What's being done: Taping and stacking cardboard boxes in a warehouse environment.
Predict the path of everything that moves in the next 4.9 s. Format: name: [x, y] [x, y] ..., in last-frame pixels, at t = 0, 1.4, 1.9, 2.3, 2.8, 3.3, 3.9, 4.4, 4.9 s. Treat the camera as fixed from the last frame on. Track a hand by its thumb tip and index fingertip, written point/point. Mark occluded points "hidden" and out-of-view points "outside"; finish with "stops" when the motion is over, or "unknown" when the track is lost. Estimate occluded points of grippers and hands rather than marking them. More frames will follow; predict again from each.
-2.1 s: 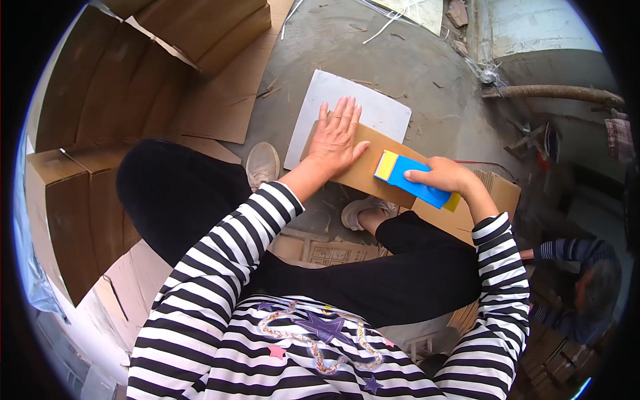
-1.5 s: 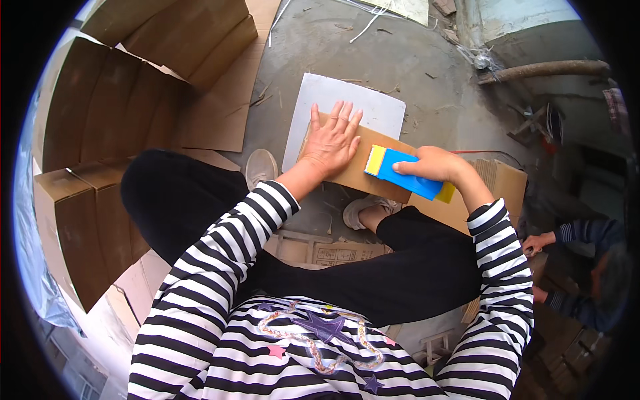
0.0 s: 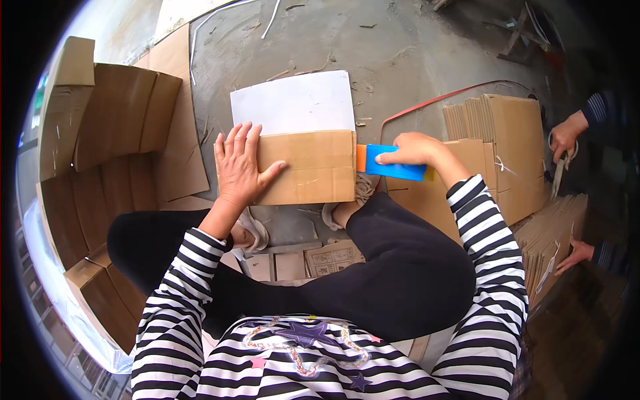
brown cardboard box: [303, 168] [299, 166] [293, 164] [286, 162] [289, 163] [285, 162] [284, 168] [283, 166] [207, 163]
blue and orange tape dispenser: [394, 163] [409, 191] [504, 200] [506, 206] stops
left hand: [283, 162]/[258, 126] [344, 158]/[331, 115] [323, 157]/[309, 117] [290, 148]/[273, 115] [240, 135]/[222, 113] [220, 131]/[238, 126] [211, 140]/[222, 143] [224, 143]/[240, 147] [165, 140]/[216, 124]
right hand: [382, 161]/[403, 157] [400, 235]/[409, 228] [492, 196]/[504, 210] [464, 156]/[483, 148] [333, 123]/[349, 94] [376, 126]/[365, 110] [368, 123]/[372, 114] [377, 118]/[368, 104] [384, 61]/[351, 36]

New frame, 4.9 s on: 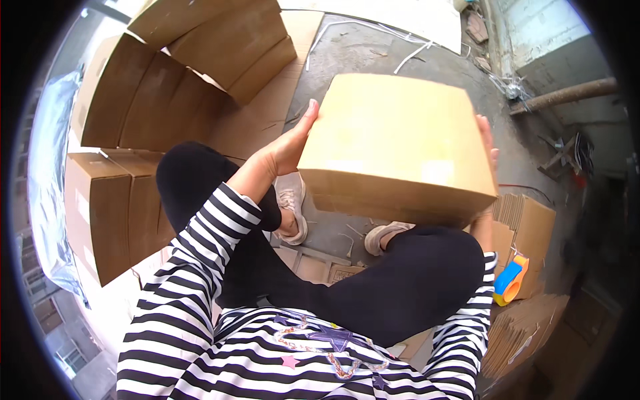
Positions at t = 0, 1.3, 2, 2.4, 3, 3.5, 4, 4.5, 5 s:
brown cardboard box: [395, 148] [236, 157] [221, 142] [235, 143] [235, 143] [254, 128] [249, 114] stops
brown cardboard box: [500, 245] [500, 245] [500, 245] [500, 245] [500, 245] [500, 245] [500, 245] [466, 264] [499, 254]
left hand: [314, 101]/[342, 117] [208, 186]/[204, 190] [274, 150]/[262, 126] [259, 78]/[257, 60] [240, 106]/[222, 90] [246, 153]/[232, 159] [215, 154]/[212, 141] [236, 123]/[235, 91] [407, 156]/[411, 95]
right hand: [500, 149]/[478, 120] [465, 162]/[457, 142] [460, 173]/[453, 155] [468, 192]/[462, 178] [472, 210]/[467, 196] [475, 220]/[471, 197] [506, 307]/[506, 302] [475, 286]/[478, 291] [495, 271]/[501, 270]

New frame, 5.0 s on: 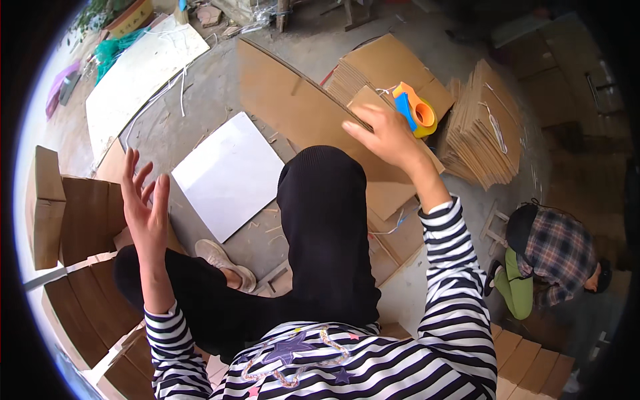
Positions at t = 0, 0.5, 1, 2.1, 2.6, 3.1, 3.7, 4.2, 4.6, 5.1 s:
brown cardboard box: [315, 118] [229, 177] [239, 178] [223, 174] [228, 171] [221, 176] [236, 191] [229, 186] [235, 180] [235, 193]
left hand: [160, 177]/[132, 150] [165, 172]/[150, 171] [167, 168]/[152, 168] [174, 205]/[159, 196] [198, 195]/[184, 189] [191, 181]/[161, 171] [215, 218]/[200, 208] [219, 223]/[186, 233] [242, 228]/[210, 213] [241, 202]/[213, 182]
right hand: [348, 127]/[358, 119] [226, 181]/[239, 172] [225, 172]/[228, 181] [231, 131]/[242, 115] [232, 151]/[235, 106] [228, 173]/[223, 149] [232, 155]/[232, 138] [206, 136]/[211, 123] [189, 140]/[191, 137] [182, 166]/[179, 152]

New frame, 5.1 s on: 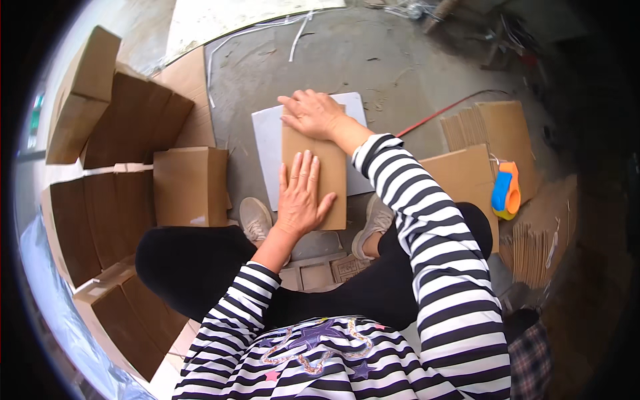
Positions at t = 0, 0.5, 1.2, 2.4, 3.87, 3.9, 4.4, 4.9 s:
blue and orange tape dispenser: [505, 190] [507, 196] [510, 172] [305, 129] [314, 132] [315, 132] [316, 130] [320, 131]
brown cardboard box: [315, 168] [322, 162] [316, 164] [306, 178] [321, 176] [321, 176] [316, 177] [311, 174]
left hand: [332, 195]/[314, 158] [339, 189]/[322, 152] [332, 186]/[316, 151] [274, 129]/[285, 127] [302, 124]/[304, 130] [302, 123]/[304, 130] [310, 138]/[311, 116] [333, 162]/[299, 144]
right hand: [283, 119]/[285, 101] [510, 158]/[518, 167] [519, 180]/[511, 169] [334, 122]/[340, 118] [338, 122]/[360, 123] [338, 122]/[360, 123] [339, 120]/[360, 127] [326, 120]/[350, 126]

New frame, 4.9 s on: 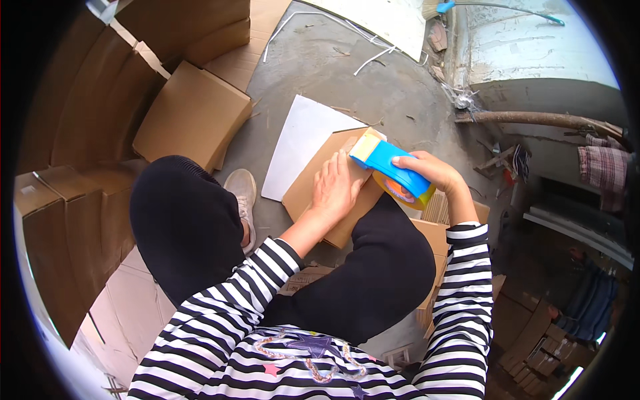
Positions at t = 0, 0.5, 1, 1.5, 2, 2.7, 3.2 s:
blue and orange tape dispenser: [393, 169] [393, 169] [393, 173] [403, 181] [410, 196] [403, 196] [404, 213]
brown cardboard box: [335, 187] [340, 188] [343, 187] [341, 185] [347, 183] stops
left hand: [360, 188]/[340, 156] [355, 181]/[339, 151] [358, 188]/[345, 158] [352, 186]/[338, 151] [352, 183]/[353, 151] [372, 191]/[376, 155] [367, 190]/[371, 155]
right hand: [395, 160]/[396, 171] [393, 157]/[395, 170] [390, 156]/[392, 176] [403, 173]/[406, 188] [408, 188]/[408, 196] [408, 193]/[399, 200] [409, 212]/[403, 215]

